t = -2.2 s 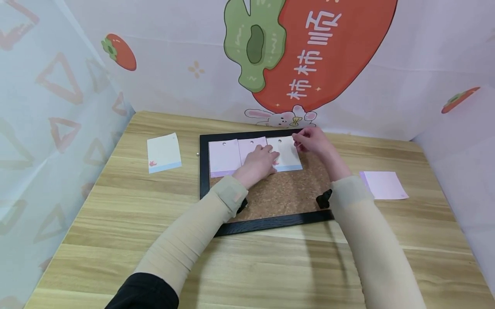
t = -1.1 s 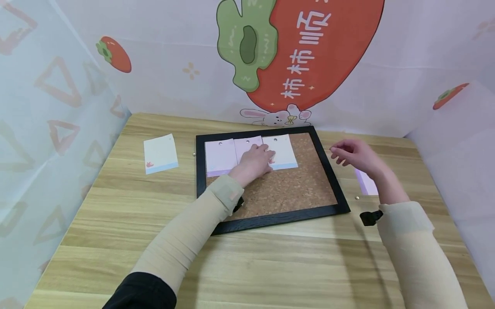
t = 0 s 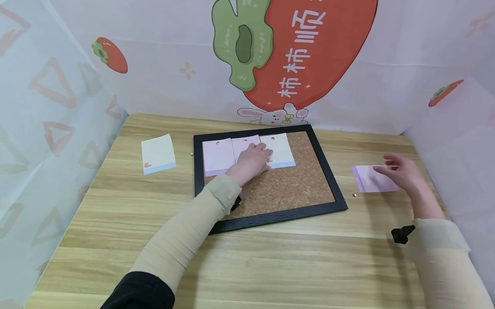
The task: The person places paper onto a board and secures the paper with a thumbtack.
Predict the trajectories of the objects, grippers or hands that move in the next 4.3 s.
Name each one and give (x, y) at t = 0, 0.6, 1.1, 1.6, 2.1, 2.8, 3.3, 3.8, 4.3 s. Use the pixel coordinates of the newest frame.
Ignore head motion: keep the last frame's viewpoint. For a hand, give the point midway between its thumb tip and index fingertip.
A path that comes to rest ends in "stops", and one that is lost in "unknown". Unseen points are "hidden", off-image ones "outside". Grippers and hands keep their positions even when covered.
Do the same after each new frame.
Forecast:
pink note paper with purple stripe: (374, 179) (374, 178) (374, 174) (378, 167) (362, 164) (333, 175) (319, 178) (313, 178) (311, 182)
right hand: (378, 162) (388, 180) (387, 178) (389, 163) (371, 153) (338, 158) (321, 162) (313, 162) (309, 164)

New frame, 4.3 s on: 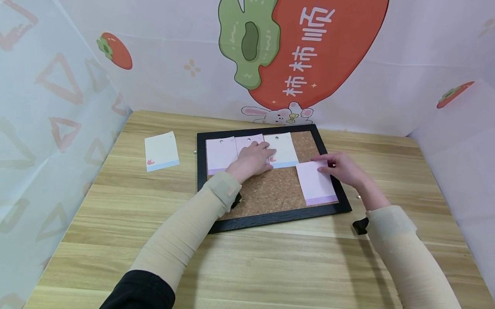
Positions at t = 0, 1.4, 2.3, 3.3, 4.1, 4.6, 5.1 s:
right hand: (313, 165) (312, 169) (312, 168) (315, 172) (316, 173) (318, 175) (320, 179)

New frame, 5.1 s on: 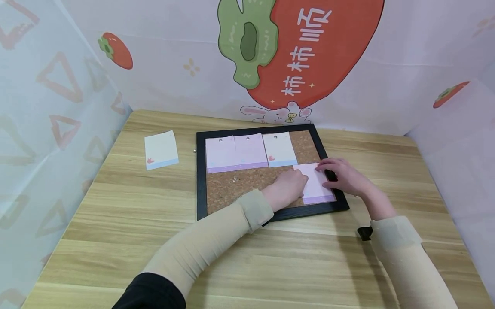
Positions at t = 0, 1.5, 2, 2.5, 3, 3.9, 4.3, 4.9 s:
small metal thumbtack: hidden (356, 195) (357, 194) (356, 194) (355, 190) (351, 188) (351, 186) (347, 180)
right hand: (318, 178) (353, 194) (356, 195) (355, 195) (356, 194) (351, 190) (351, 188) (347, 181)

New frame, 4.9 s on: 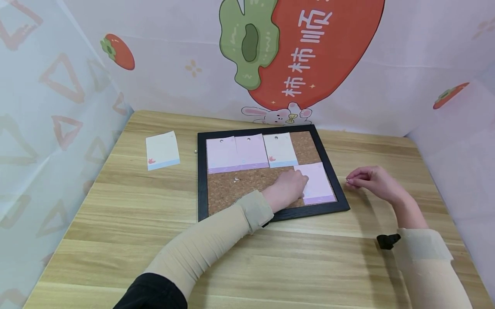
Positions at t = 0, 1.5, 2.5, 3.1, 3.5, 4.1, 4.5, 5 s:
small metal thumbtack: (347, 180) (315, 168) (308, 167) stops
right hand: (347, 182) (314, 168) (306, 167) stops

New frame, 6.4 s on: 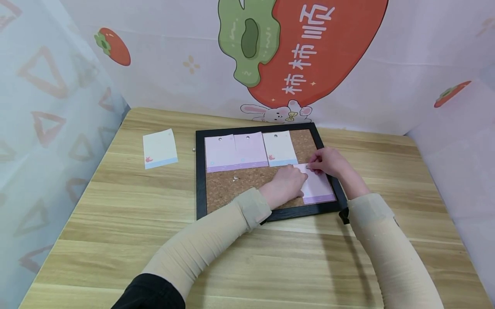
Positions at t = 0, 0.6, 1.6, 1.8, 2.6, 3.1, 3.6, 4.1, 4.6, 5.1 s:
left hand: (298, 189) (298, 189) (299, 189) (298, 189) (297, 189) (299, 189) (297, 186) (277, 176) (240, 165) (203, 149)
right hand: (307, 167) (307, 167) (307, 168) (307, 168) (322, 179) (321, 188) stops

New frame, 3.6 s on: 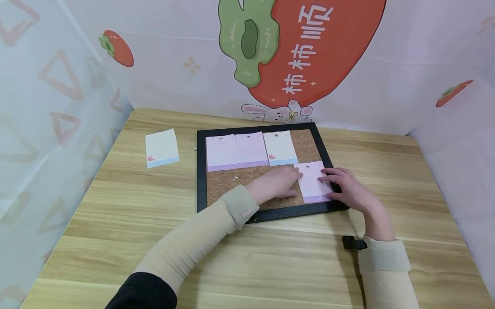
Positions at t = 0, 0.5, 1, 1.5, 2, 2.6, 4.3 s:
left hand: (297, 186) (276, 175) (240, 164) (203, 149) (171, 141) (152, 141) (151, 147)

